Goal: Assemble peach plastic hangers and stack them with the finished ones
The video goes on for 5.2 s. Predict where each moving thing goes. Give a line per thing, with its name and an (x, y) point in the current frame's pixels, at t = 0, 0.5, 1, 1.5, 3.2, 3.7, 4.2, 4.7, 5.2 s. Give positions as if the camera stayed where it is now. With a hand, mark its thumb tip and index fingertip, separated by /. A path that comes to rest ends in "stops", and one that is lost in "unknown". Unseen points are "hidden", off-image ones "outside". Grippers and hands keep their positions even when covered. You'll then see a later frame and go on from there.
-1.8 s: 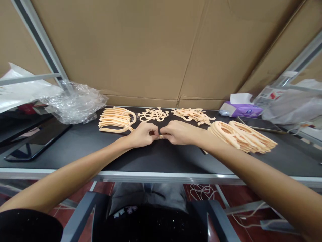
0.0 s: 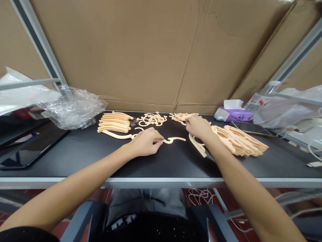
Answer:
peach plastic hanger body with hook: (132, 136) (136, 137) (136, 138) (135, 139) (137, 139) (143, 141) (151, 136) (152, 133) (153, 132)
peach plastic hanger arm extension: (175, 139) (178, 139) (177, 138) (178, 138) (170, 135) (177, 130) (185, 129) (189, 130) (189, 129)
peach plastic hanger arm extension: hidden hidden (179, 126) (173, 116) hidden (108, 124) (115, 134) (117, 137) (118, 137)
left hand: (162, 142)/(165, 142) (163, 145)/(168, 142) (164, 142)/(166, 143) (160, 133)/(160, 135) unknown
right hand: (189, 124)/(188, 126) (185, 124)/(183, 126) (181, 126)/(179, 127) (174, 120)/(172, 122) (150, 135)/(152, 138) (133, 141)/(131, 144) (135, 141)/(134, 143) (135, 138)/(136, 141) (133, 139)/(135, 139)

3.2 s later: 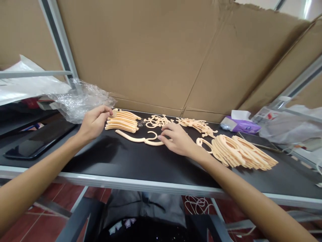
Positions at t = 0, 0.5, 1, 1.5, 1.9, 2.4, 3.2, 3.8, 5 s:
peach plastic hanger body with hook: (145, 140) (151, 142) (159, 138) (160, 135) (162, 134) stops
peach plastic hanger arm extension: (180, 139) (187, 134) (196, 135) (199, 136) (199, 135) (197, 135) (195, 133) stops
peach plastic hanger arm extension: hidden (118, 121) (123, 132) (125, 136) (125, 136) (124, 138) (122, 138) hidden (124, 139)
right hand: (158, 137)/(160, 140) (141, 142)/(138, 144) (142, 142)/(141, 143) (143, 138)/(143, 141) (141, 139)/(142, 140) (139, 140)/(142, 141) (140, 138)/(140, 139) stops

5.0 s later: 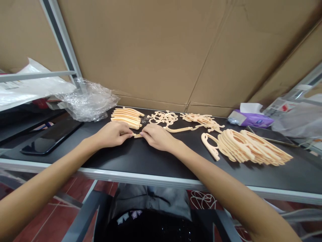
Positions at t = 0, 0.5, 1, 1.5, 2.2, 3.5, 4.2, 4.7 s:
peach plastic hanger arm extension: (200, 126) (202, 127) (203, 131) (205, 131) (205, 130) (204, 128) (206, 131) (200, 127)

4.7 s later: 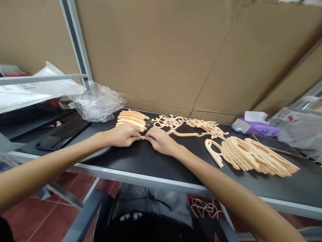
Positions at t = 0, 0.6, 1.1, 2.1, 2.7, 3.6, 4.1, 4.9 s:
peach plastic hanger body with hook: (173, 130) (174, 128) (172, 128) (176, 131) (174, 132) (167, 118) (164, 124) (162, 129)
peach plastic hanger arm extension: (206, 133) (202, 132) (199, 131) (210, 138) (210, 138) (201, 137) (201, 136) (206, 143)
peach plastic hanger arm extension: (136, 137) (137, 138) (136, 140) (139, 137) (136, 136) (130, 131) (128, 130) (121, 133)
left hand: (141, 138)/(137, 144) (141, 140)/(135, 146) (141, 140)/(131, 143) (142, 138)/(139, 143) (141, 137)/(137, 142) (136, 129)/(128, 134) (138, 133)/(136, 131) (149, 168)/(153, 149)
right hand: (149, 137)/(147, 141) (149, 138)/(146, 143) (147, 139)/(145, 144) (150, 137)/(146, 140) (153, 136)/(146, 135) (183, 135)/(182, 132) (185, 133)/(181, 135) (179, 168)/(177, 150)

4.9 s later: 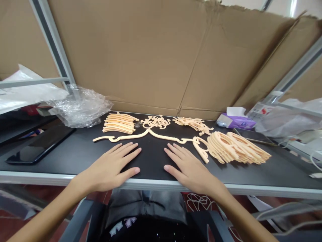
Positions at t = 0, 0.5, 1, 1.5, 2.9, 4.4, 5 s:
peach plastic hanger body with hook: (149, 130) (149, 130) (149, 130) (149, 130) (149, 126) (138, 126) (140, 126)
peach plastic hanger arm extension: (190, 140) (190, 140) (190, 140) (190, 140) (191, 138) (180, 138) (162, 134)
peach plastic hanger arm extension: (106, 138) (106, 138) (106, 138) (106, 138) (104, 140) (85, 144) (88, 143)
left hand: (137, 171)/(142, 151) (138, 169)/(142, 150) (137, 169)/(142, 150) (137, 170)/(142, 150) (137, 169)/(141, 150) (133, 132)/(131, 136) (135, 133)/(133, 136)

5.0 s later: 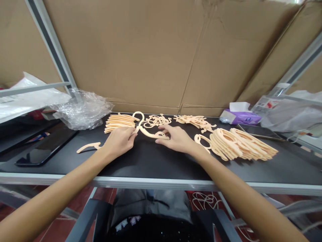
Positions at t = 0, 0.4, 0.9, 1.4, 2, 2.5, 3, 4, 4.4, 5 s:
peach plastic hanger body with hook: (139, 126) (146, 130) (164, 110) (160, 116) (161, 115) (159, 116) (151, 126) (142, 115) (143, 114) (152, 129)
peach plastic hanger arm extension: (163, 133) (159, 137) (169, 123) (166, 126) (166, 125) (164, 126) (160, 135) (157, 130) (160, 119) (168, 117)
peach plastic hanger arm extension: (90, 145) (95, 145) (105, 106) (142, 116) (130, 119) (131, 121) (125, 117) (119, 119) (120, 119) (128, 120)
left hand: (135, 133)/(134, 137) (141, 138)/(140, 138) (140, 137)/(141, 137) (137, 134)/(136, 117) (138, 128)/(132, 118) (135, 124)/(135, 124) (136, 124)/(138, 122) (128, 119)/(130, 121) (129, 121)/(132, 122) (140, 127)/(140, 130)
right hand: (158, 140)/(157, 130) (155, 143)/(152, 138) (165, 124)/(164, 122) (165, 128)/(163, 125) (164, 127)/(163, 125) (160, 131)/(159, 128) (157, 139)/(156, 140) (157, 140)/(162, 142) (165, 121)/(166, 124) (171, 115)/(170, 121)

